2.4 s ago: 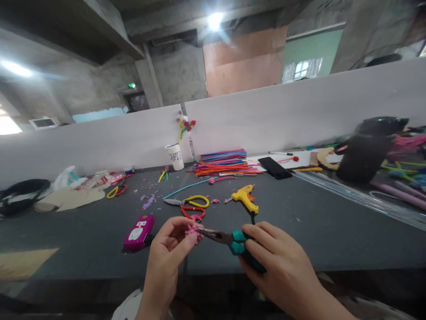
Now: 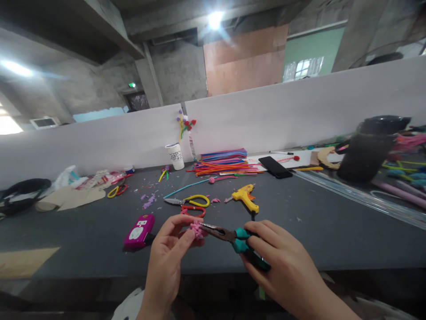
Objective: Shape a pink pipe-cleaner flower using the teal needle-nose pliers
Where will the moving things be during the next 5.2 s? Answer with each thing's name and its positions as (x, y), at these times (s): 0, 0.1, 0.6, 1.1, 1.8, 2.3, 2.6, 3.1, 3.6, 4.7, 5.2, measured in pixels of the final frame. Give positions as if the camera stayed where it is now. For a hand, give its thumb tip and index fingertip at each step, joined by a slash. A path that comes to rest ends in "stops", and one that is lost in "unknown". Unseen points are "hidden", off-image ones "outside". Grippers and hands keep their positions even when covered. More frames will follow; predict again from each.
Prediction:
left hand: (193, 225)/(193, 221) (189, 222)/(194, 220) (189, 223)/(193, 219) (202, 233)/(203, 223) (192, 227)/(191, 220) (193, 231)/(194, 221) (198, 231)/(195, 223) (197, 230)/(194, 223) (199, 230)/(195, 222) (197, 228)/(195, 222) (197, 226)/(194, 222)
right hand: (246, 245)/(245, 250) (247, 244)/(246, 250) (247, 248)/(246, 252) (244, 240)/(243, 247) (248, 247)/(248, 253) (248, 250)/(249, 257) (245, 251)/(246, 259) (246, 249)/(246, 258) (247, 254)/(245, 262) (247, 250)/(247, 258) (243, 248)/(244, 257)

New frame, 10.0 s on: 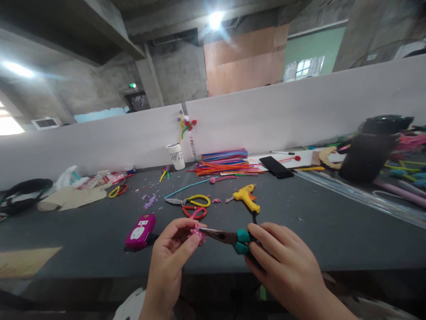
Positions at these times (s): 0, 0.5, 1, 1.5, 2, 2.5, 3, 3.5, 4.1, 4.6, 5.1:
teal needle-nose pliers: (236, 240) (236, 239) (236, 240) (235, 241) (245, 231) (241, 239) (239, 240) stops
right hand: (250, 244)/(250, 255) (248, 245)/(248, 253) (248, 245)/(249, 255) (250, 246)/(249, 257) (256, 238)/(255, 244) (253, 244)/(252, 252) (254, 243)/(253, 253) (253, 246)/(251, 254) (247, 252)/(246, 260) (249, 249)/(248, 257) (249, 249)/(250, 259)

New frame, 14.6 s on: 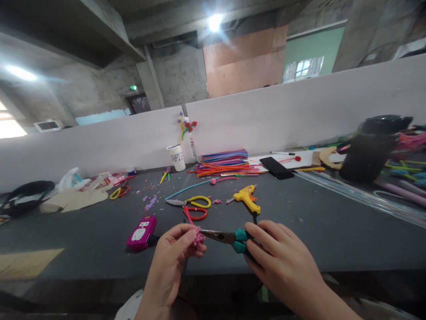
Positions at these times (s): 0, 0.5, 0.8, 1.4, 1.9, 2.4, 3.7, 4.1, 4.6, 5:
pink pipe-cleaner flower: (198, 236) (199, 236) (200, 238) (196, 229) (197, 231) (195, 229) (198, 228) (197, 232) (198, 233) (195, 236)
left hand: (199, 229)/(199, 231) (200, 228)/(200, 230) (201, 231)/(200, 236) (196, 225)/(196, 221) (198, 229)/(197, 222) (201, 232)/(196, 221) (199, 227)/(200, 221) (196, 226)/(198, 223) (198, 227)/(200, 225) (197, 227)/(200, 227)
right hand: (247, 242)/(249, 253) (249, 242)/(250, 254) (248, 241)/(249, 252) (252, 242)/(252, 251) (252, 244)/(252, 253) (251, 246)/(252, 256) (250, 247)/(250, 258) (250, 248)/(250, 257) (250, 249)/(249, 256) (246, 252)/(245, 259)

